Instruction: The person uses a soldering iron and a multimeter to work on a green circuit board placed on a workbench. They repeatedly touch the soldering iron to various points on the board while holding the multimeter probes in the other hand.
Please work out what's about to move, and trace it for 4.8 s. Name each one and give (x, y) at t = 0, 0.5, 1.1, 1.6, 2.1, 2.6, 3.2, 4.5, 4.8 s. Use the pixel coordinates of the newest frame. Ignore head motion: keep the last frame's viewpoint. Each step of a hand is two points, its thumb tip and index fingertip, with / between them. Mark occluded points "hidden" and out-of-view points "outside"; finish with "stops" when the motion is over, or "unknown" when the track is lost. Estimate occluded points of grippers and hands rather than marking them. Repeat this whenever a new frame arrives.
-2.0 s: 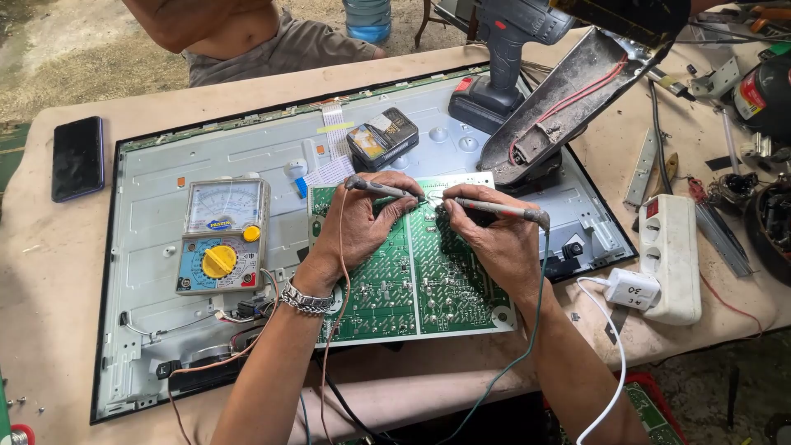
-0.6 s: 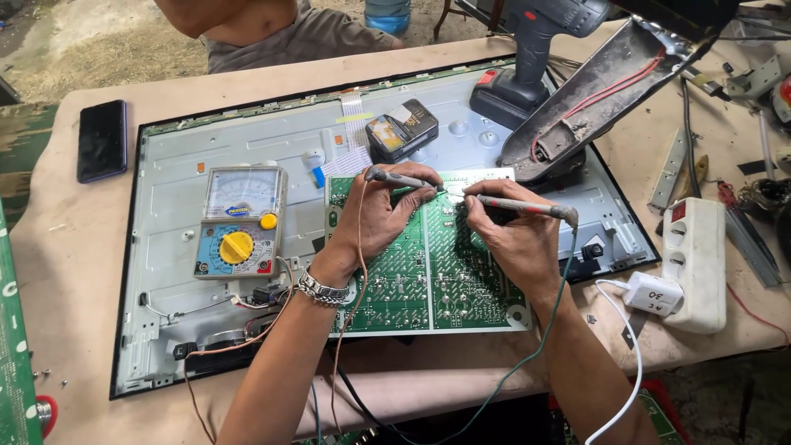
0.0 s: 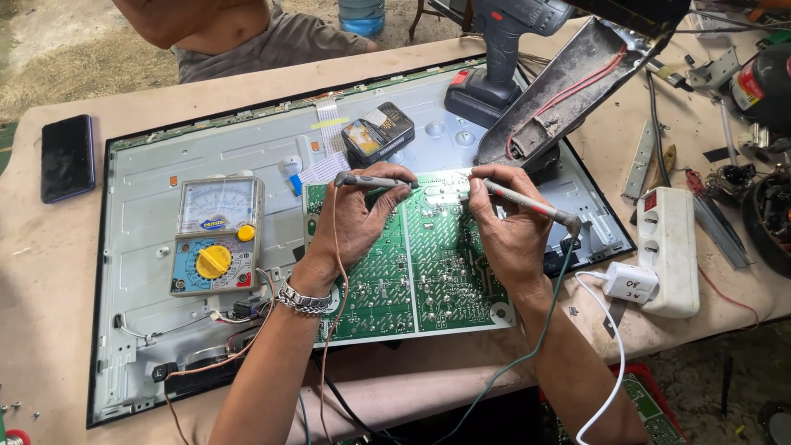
grey multimeter probe with red tip: (528, 203) (541, 197) (506, 210) (505, 212) (525, 205) (499, 212) stops
right hand: (475, 179)/(472, 170) (511, 169)/(501, 160) (450, 190)/(449, 181) (450, 196)/(442, 192) (484, 178)/(477, 172) (446, 196)/(443, 194) stops

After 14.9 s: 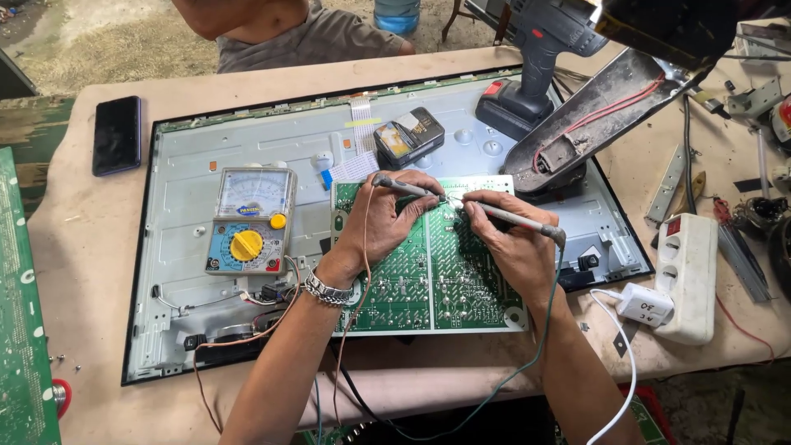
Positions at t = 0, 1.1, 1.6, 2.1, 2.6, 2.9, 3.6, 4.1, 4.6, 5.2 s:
grey multimeter probe with black tip: (407, 187) (410, 189) (406, 189) (409, 187) (398, 188) (387, 180) (348, 174) (331, 171) (318, 173) (324, 176)
grey multimeter probe with red tip: (514, 219) (515, 219) (546, 227) (533, 226) (525, 230) (526, 227) (544, 235) (554, 313) (528, 302) (555, 286)
left hand: (440, 197)/(444, 196) (435, 199)/(439, 191) (442, 197)/(448, 195) (441, 198)/(445, 196) (436, 191)/(441, 187) (423, 179)/(430, 177) (391, 165)/(400, 157) (361, 160)/(366, 154) (348, 159)/(352, 153) (357, 165)/(360, 160)
right hand: (470, 202)/(463, 198) (471, 202)/(468, 198) (509, 191)/(499, 186) (497, 195)/(492, 190) (492, 197)/(497, 184) (491, 195)/(493, 182) (512, 190)/(512, 178) (528, 257)/(524, 247) (516, 254)/(523, 239) (527, 240)/(523, 220)

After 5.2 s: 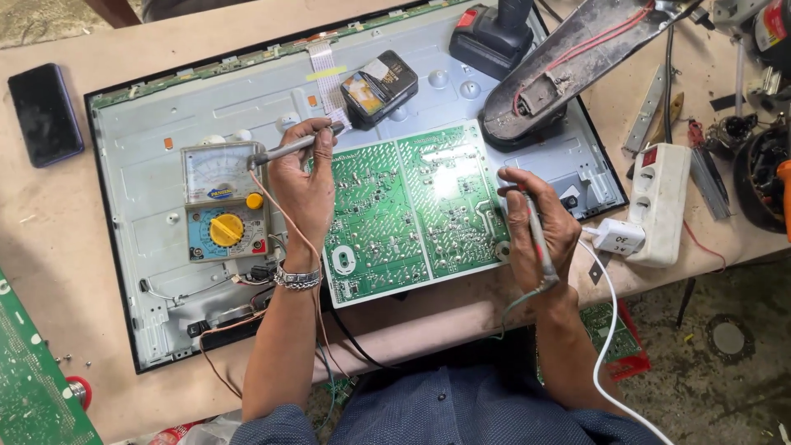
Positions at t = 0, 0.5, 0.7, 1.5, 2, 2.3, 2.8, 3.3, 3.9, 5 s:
green circuit board with white centre stripe: (413, 211) (415, 210) (416, 212) (417, 213) (419, 228) (421, 234) (427, 242) (427, 245) (401, 187) (430, 226)
grey multimeter probe with black tip: (294, 146) (293, 145) (296, 142) (281, 145) (290, 155) (291, 173) (298, 184) (299, 175) (272, 107) (311, 156)
grey multimeter probe with red tip: (538, 236) (503, 240) (502, 246) (508, 242) (507, 239) (511, 246) (510, 246) (513, 249) (479, 183) (521, 236)
left hand: (327, 130)/(330, 123) (328, 129)/(331, 121) (332, 128)/(335, 122) (323, 128)/(327, 120) (330, 142)/(334, 137) (333, 159)/(336, 153) (339, 169)/(346, 164) (339, 165)/(348, 162) (305, 96)/(312, 92) (346, 142)/(353, 138)
right hand: (510, 193)/(505, 172) (487, 203)/(493, 182) (486, 209)/(491, 190) (489, 206)/(500, 178) (490, 207)/(494, 184) (487, 215)/(492, 190) (491, 211)/(492, 191) (493, 212)/(495, 193) (467, 148)/(473, 137) (503, 200)/(500, 180)

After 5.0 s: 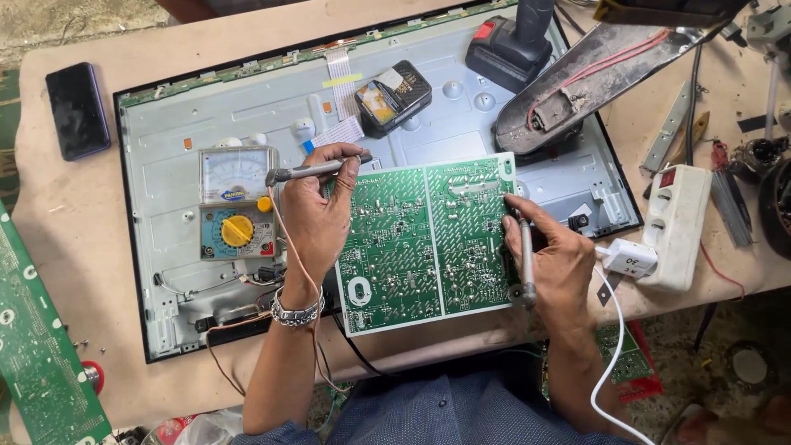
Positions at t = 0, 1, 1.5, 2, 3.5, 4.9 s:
green circuit board with white centre stripe: (434, 241) (431, 246) (437, 226) (412, 184) stops
grey multimeter probe with black tip: (319, 168) (304, 229) (284, 202) (280, 152) (334, 186) (341, 188)
grey multimeter probe with red tip: (526, 256) (533, 267) (558, 255) (525, 205) (493, 233) (500, 213)
left hand: (354, 156)/(361, 152) (332, 214)/(338, 201) (316, 182)/(328, 168) (315, 135)/(321, 130) (372, 184)/(374, 183) (376, 189)/(376, 191)
right hand: (510, 219)/(508, 198) (513, 224)/(518, 203) (527, 206)/(536, 184) (502, 166)/(505, 147) (444, 206)/(446, 193) (459, 192)/(455, 182)

